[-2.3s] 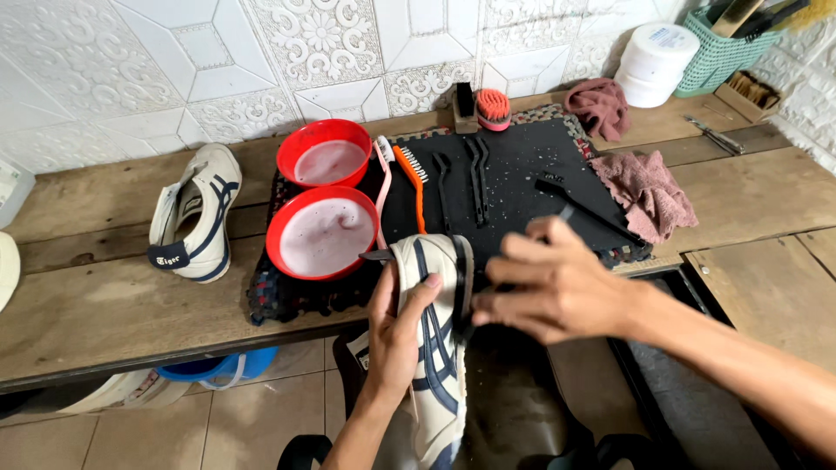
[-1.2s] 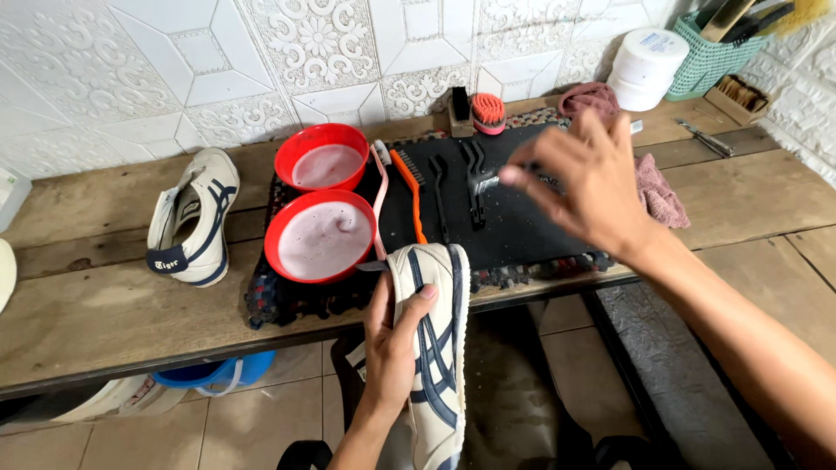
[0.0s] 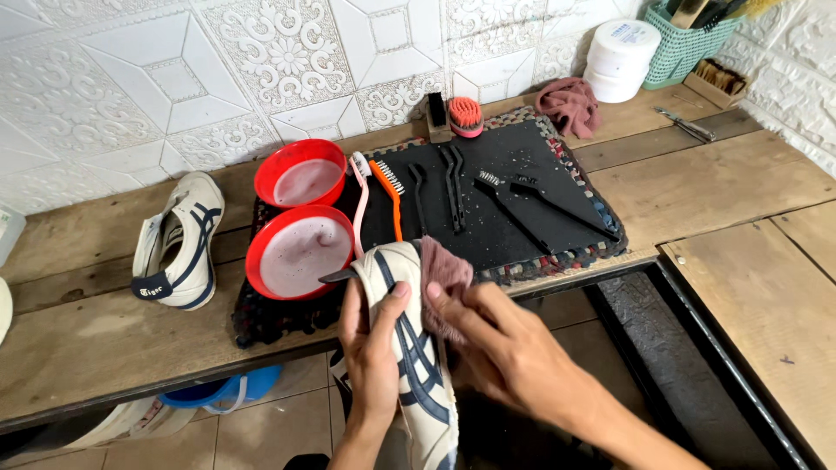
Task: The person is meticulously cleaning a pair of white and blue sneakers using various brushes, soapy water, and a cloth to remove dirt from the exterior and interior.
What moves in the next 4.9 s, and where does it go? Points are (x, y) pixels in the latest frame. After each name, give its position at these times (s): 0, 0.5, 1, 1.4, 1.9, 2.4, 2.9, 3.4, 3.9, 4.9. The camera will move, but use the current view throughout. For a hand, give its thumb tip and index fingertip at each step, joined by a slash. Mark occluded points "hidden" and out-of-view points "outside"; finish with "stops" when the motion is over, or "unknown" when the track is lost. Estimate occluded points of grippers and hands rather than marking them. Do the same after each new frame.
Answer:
white and navy sneaker: (411, 352) (418, 356) (414, 355) (452, 372) (429, 375) (417, 391) (412, 385) (412, 376) (440, 355) (441, 325)
light pink terry cloth: (445, 285) (461, 272) (507, 305) (508, 263) (502, 316) (485, 346) (451, 313) (543, 326) (497, 352) (644, 158)
left hand: (403, 291)/(387, 256) (404, 298)/(391, 257) (405, 314)/(395, 278) (461, 378)/(461, 372) (458, 408)/(444, 398) (447, 422)/(428, 365) (410, 359)/(401, 323) (369, 331)/(370, 295) (419, 315)/(427, 285) (453, 349)/(434, 314)
right hand: (458, 337)/(434, 293) (485, 305)/(459, 255) (510, 337)/(501, 293) (522, 252)/(468, 254) (519, 309)/(493, 333) (488, 337)/(437, 311) (448, 360)/(428, 299) (592, 323)/(550, 317) (498, 363)/(470, 344) (631, 146)/(664, 140)

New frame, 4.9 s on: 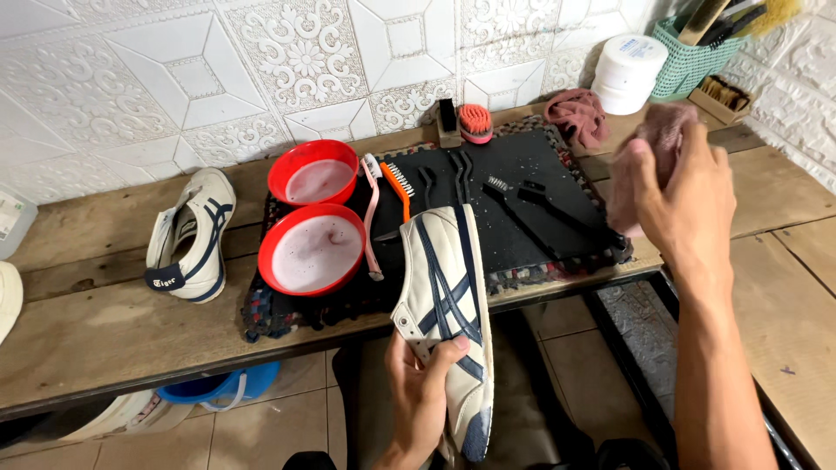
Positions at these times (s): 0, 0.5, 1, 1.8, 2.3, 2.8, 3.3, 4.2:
white and navy sneaker: (448, 320) (447, 334) (437, 336) (428, 282) (415, 298) (387, 313) (406, 318) (399, 322)
light pink terry cloth: (649, 163) (640, 193) stops
black brush with pale bristles: (519, 218) (507, 199) (353, 222) (498, 295) (526, 181) (496, 189) (488, 201) (488, 201)
long black brush: (571, 215) (571, 215) (571, 215) (571, 215) (568, 213) (565, 210) (561, 208) (533, 203)
left hand: (460, 343)/(442, 309) (454, 352)/(441, 310) (441, 363)/(427, 318) (437, 315)/(426, 294) (428, 323)/(413, 307) (401, 338)/(372, 296) (417, 344)/(395, 306) (411, 344)/(393, 313)
right hand: (636, 152)/(668, 147) (517, 200)/(525, 199) (345, 221)/(351, 224) (482, 317)/(494, 273) (517, 208)/(519, 189) (490, 185)/(504, 189) (550, 208)/(553, 196) (439, 204)/(457, 207)

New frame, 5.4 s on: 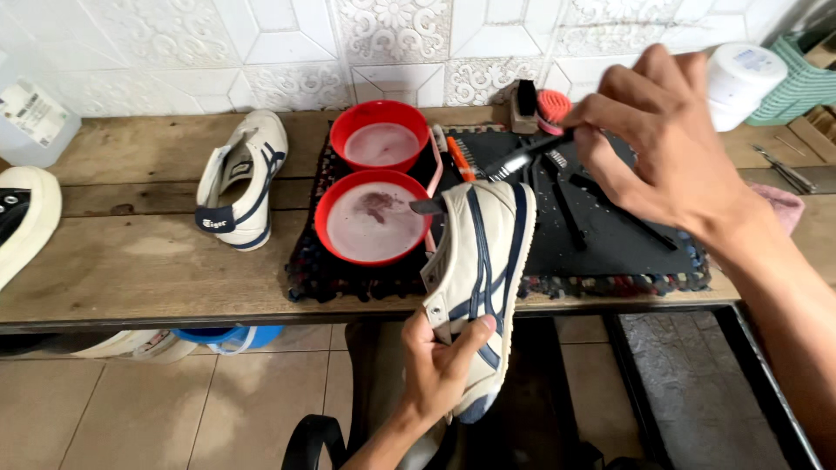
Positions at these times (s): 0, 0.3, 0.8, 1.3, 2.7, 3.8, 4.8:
white and navy sneaker: (481, 287) (514, 270) (526, 264) (518, 260) (533, 277) (529, 289) (516, 330)
small black curved brush: (549, 144) (615, 309) (647, 317) (638, 317) (617, 358) (631, 292) (411, 195)
left hand: (488, 324)/(472, 316) (520, 305)/(507, 279) (536, 297)/(524, 260) (529, 294)/(524, 269) (532, 311)/(517, 308) (530, 325)/(485, 350) (523, 336)/(499, 338)
right hand: (572, 144)/(570, 138) (576, 346)/(595, 298) (592, 353)/(615, 308) (583, 351)/(616, 314) (569, 361)/(612, 330) (582, 335)/(612, 302) (435, 222)/(412, 197)

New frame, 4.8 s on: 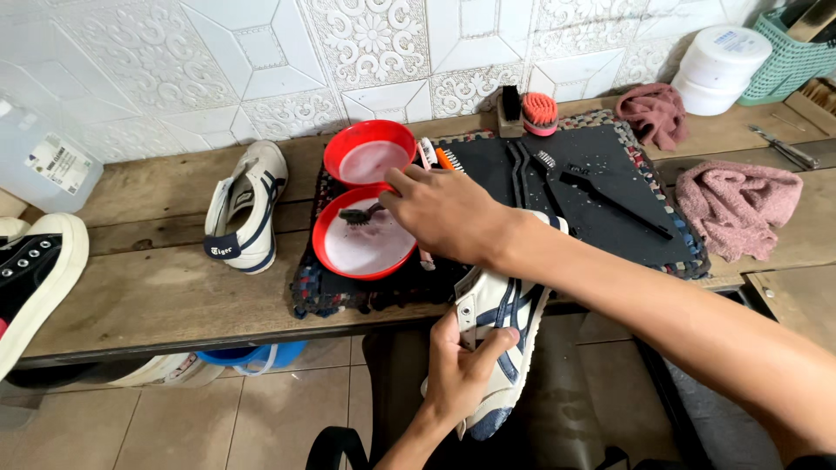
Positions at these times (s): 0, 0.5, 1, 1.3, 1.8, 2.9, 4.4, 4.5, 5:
white and navy sneaker: (503, 326) (479, 290) (504, 278) (508, 280) (503, 280) (477, 265) (504, 294) (497, 290) (458, 294)
small black curved brush: (392, 205) (560, 256) (587, 284) (583, 301) (593, 270) (580, 304) (568, 314) (592, 276) (619, 128)
left hand: (511, 331)/(488, 335) (484, 313)/(465, 326) (508, 314)/(478, 336) (513, 313)/(490, 329) (511, 313)/(485, 333) (493, 296)/(486, 285) (507, 325)/(481, 354) (506, 322)/(468, 350) (473, 322)/(458, 296)
right hand: (422, 229)/(396, 207) (547, 273)/(566, 236) (561, 339)/(579, 299) (555, 326)/(594, 297) (558, 300)/(602, 275) (541, 346)/(583, 320) (547, 338)/(591, 310) (558, 298)/(606, 276) (642, 147)/(653, 143)

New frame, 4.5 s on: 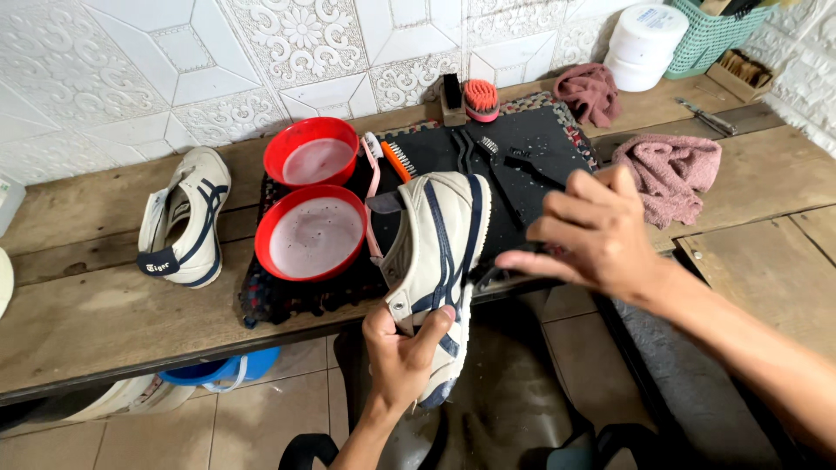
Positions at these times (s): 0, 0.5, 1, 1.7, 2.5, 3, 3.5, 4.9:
white and navy sneaker: (438, 277) (401, 285) (400, 279) (426, 261) (383, 252) (374, 245) (378, 249) (407, 305)
light pink terry cloth: (670, 175) (670, 175) (670, 175) (544, 233) (461, 422) (457, 412) (479, 392) (486, 312)
small black curved brush: (525, 255) (543, 108) (449, 182) (451, 189) (454, 201) stops
left hand: (448, 308)/(412, 339) (417, 311)/(401, 287) (415, 309)/(392, 276) (441, 298)/(425, 313) (401, 277)/(385, 254) (393, 271)/(361, 236) (396, 277)/(368, 243) (384, 317)/(391, 262)
right hand: (492, 279)/(536, 253) (560, 124)/(572, 120) (451, 179)/(469, 186) (561, 243)/(564, 211) (478, 396)/(452, 372) (476, 415)/(453, 382) (492, 388)/(474, 356) (486, 338)/(479, 300)

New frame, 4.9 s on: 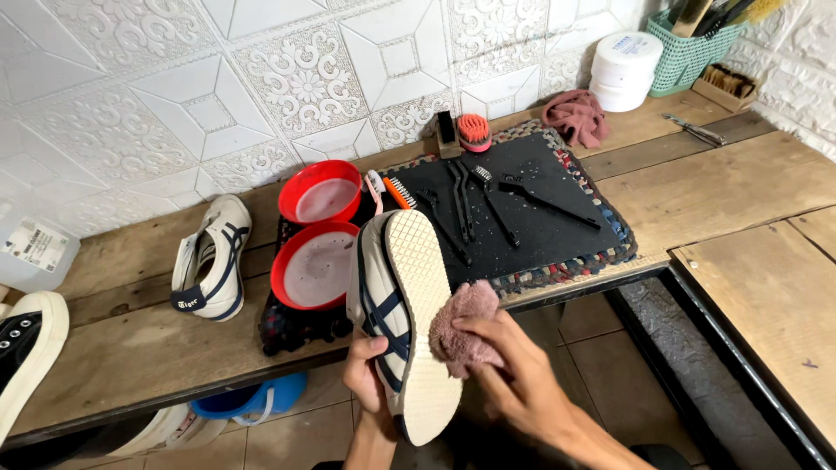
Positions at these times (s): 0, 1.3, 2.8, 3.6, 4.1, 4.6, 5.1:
white and navy sneaker: (402, 326) (432, 397) (389, 331) (430, 346) (424, 361) (411, 364) (408, 366)
light pink terry cloth: (466, 328) (444, 309) (472, 453) (639, 203) stops
long black brush: (549, 205) (549, 205) (549, 205) (549, 205) (549, 205) (549, 205) (419, 195)
left hand: (381, 339)/(387, 288) (387, 380)/(393, 354) (383, 332)/(395, 315) (433, 383)/(442, 334) (420, 357)/(445, 328) (410, 337)/(424, 320) (407, 337)/(429, 322)
right hand: (475, 354)/(466, 318) (432, 314)/(449, 291) (465, 446)/(448, 398) (537, 251)/(547, 200) (451, 399)/(432, 284) (521, 201)/(536, 185) (426, 198)/(415, 188)

